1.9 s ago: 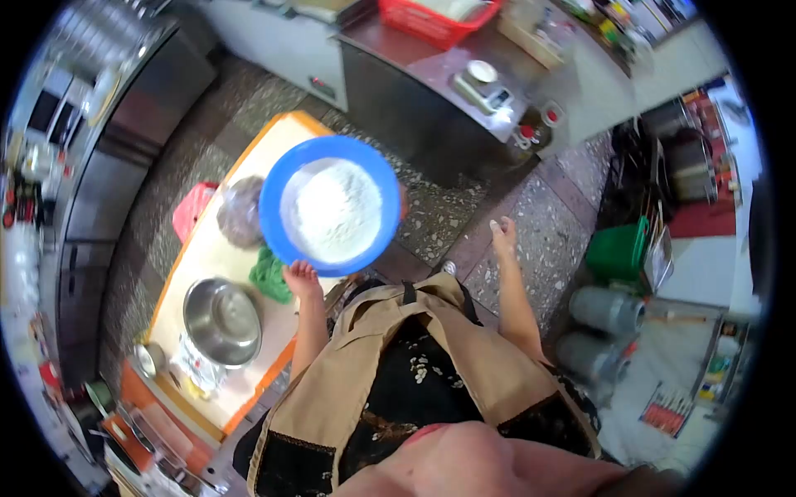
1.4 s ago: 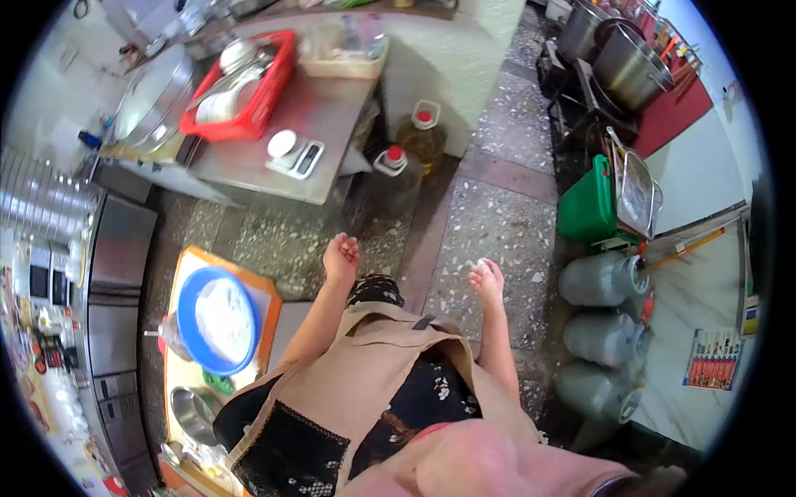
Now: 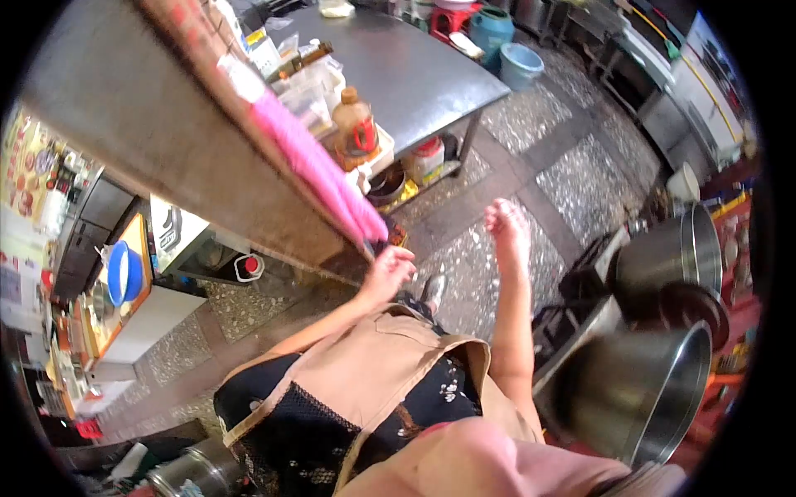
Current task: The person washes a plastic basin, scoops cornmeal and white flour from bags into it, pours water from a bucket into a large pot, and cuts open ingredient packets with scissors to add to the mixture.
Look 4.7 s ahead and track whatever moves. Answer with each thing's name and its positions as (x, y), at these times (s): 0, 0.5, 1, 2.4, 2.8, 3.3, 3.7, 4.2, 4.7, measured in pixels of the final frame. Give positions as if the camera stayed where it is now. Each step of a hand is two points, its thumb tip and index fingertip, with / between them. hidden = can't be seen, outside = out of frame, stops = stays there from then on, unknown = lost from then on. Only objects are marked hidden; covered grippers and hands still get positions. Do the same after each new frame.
black-handled scissors: hidden (300, 150) (303, 153) (434, 70) (412, 25) (394, 50) (389, 52) stops
left hand: (410, 261)/(412, 253) (416, 173)/(417, 164) (427, 191)/(421, 184) (417, 66)/(419, 68) (397, 28)/(397, 28) (290, 41)/(286, 43) (283, 44)/(278, 44) (280, 45)/(277, 46) (274, 50)/(271, 50)
right hand: (501, 209)/(494, 204) (400, 129)/(395, 133) (317, 163)/(312, 153) (433, 74)/(427, 75) (416, 35)/(404, 36) (398, 58)/(395, 53) (393, 61)/(389, 54) stops

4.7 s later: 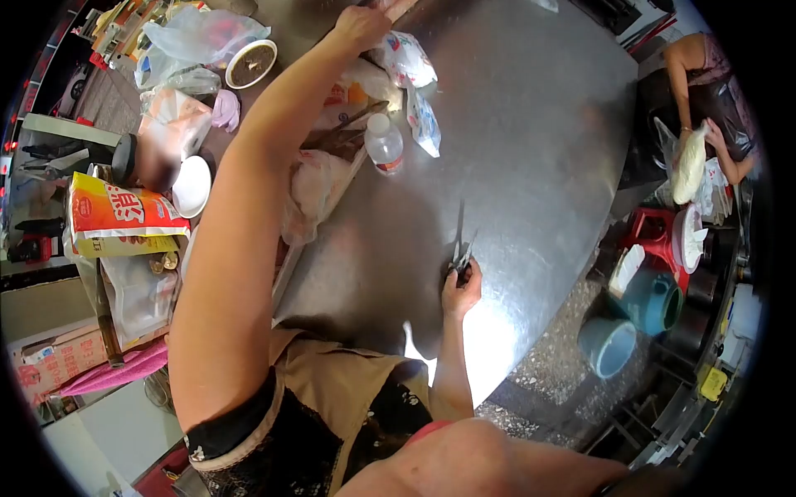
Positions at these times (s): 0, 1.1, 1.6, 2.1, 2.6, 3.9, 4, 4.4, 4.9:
black-handled scissors: (461, 262) (460, 264) (457, 280) (453, 296) (450, 313) hidden hidden hidden hidden
clear bag of cornmeal: (371, 80) (372, 61) (413, 86) (521, 174) (397, 287) hidden hidden hidden hidden
left hand: (374, 37)/(376, 30) (357, 12)/(353, 10) unknown

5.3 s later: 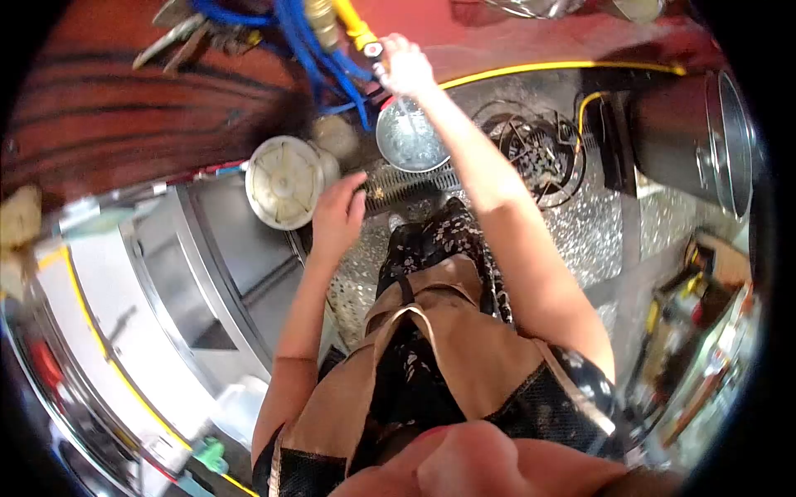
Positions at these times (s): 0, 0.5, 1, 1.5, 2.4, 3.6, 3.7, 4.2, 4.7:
metal bucket with red handle grip: (413, 134) (413, 134) (416, 135) (425, 126) (421, 128) (452, 193) (462, 217) (500, 327) (564, 367)
left hand: (361, 196)/(362, 178) (367, 119)/(377, 114) (390, 118)/(381, 113) (408, 162)/(418, 151) (394, 140)/(392, 122) (426, 84)/(419, 78) (420, 87)/(415, 79) (430, 111)/(429, 90) (671, 210)/(667, 202)
right hand: (380, 65)/(385, 43) (376, 93)/(387, 75) (432, 153)/(432, 150) (425, 132)/(419, 136) (412, 128)/(413, 135) (465, 194)/(459, 193) (477, 226)/(470, 224) (513, 347)/(508, 343) (566, 402)/(566, 396)

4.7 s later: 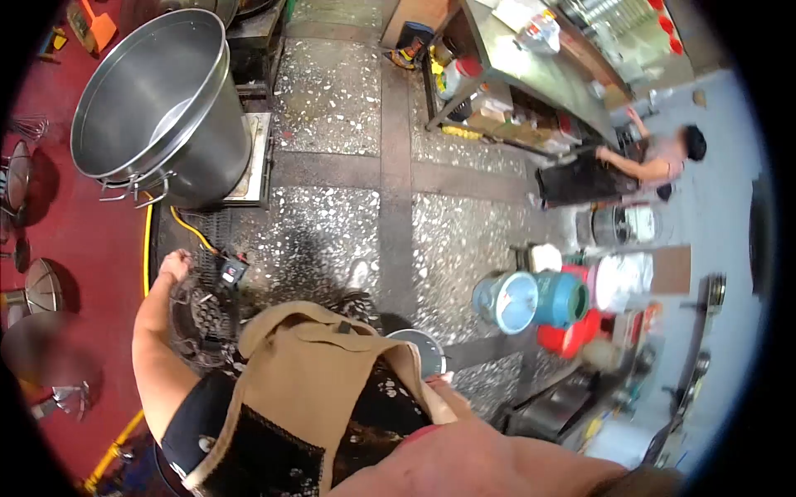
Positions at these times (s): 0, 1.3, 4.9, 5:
metal bucket with red handle grip: (417, 353) (385, 2) hidden outside
left hand: (189, 259)/(188, 256) (342, 54)/(358, 57) unknown
right hand: (455, 371)/(440, 377) outside unknown

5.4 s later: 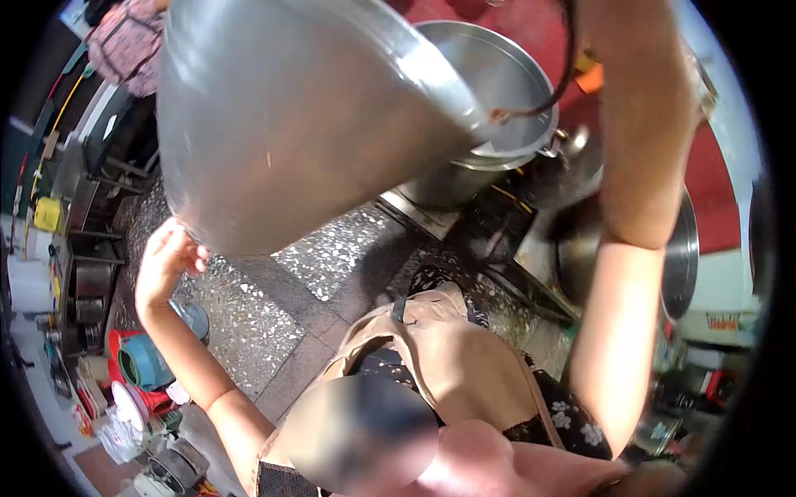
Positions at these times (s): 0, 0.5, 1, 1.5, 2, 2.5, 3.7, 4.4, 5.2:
metal bucket with red handle grip: (311, 118) (164, 63) (170, 14) (258, 9) (294, 17) (292, 18) hidden hidden hidden
left hand: (186, 221)/(202, 220) (157, 204)/(161, 212) (169, 121)/(171, 122) outside outside outside (229, 173)/(226, 195) (178, 443)/(175, 436) outside
right hand: outside (180, 63)/(190, 70) (182, 21)/(187, 27) (255, 34)/(258, 36) (284, 40)/(287, 43) (284, 40)/(286, 42) (210, 182)/(216, 193) (190, 427)/(197, 425) outside

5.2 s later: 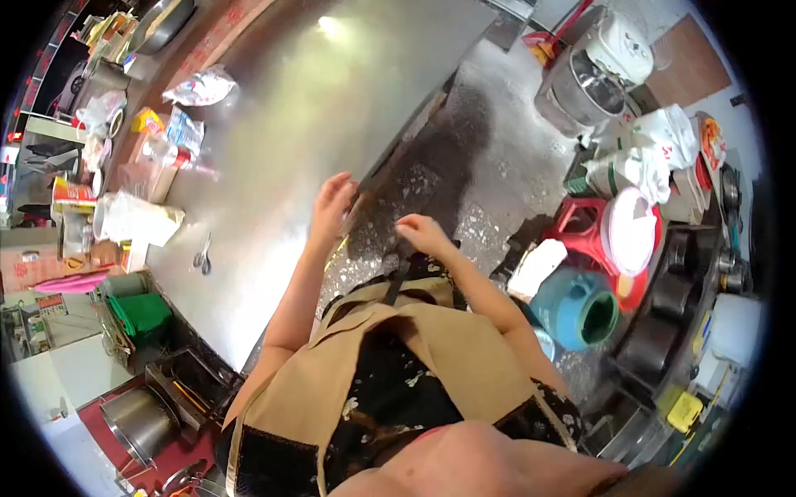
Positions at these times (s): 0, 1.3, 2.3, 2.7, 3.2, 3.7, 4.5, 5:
open white and blue foil pouch: hidden hidden (222, 389) (190, 356) (193, 321) (184, 317) (208, 325) (182, 331)
small red packet: hidden hidden hidden hidden hidden (127, 176) (169, 154) (173, 189)
left hand: (348, 187)/(346, 175) (359, 134)/(337, 123) (233, 409)/(228, 383) (184, 362)/(186, 347) (186, 313)/(193, 299) (179, 307)/(190, 297) (196, 326)/(201, 314) (177, 324)/(181, 310)
right hand: (398, 229)/(399, 225) (444, 103)/(444, 95) (220, 393)/(220, 388) (150, 297)/(148, 293) (125, 173)/(123, 158) (128, 170)/(130, 163) (168, 155)/(168, 145) (167, 180)/(166, 183)

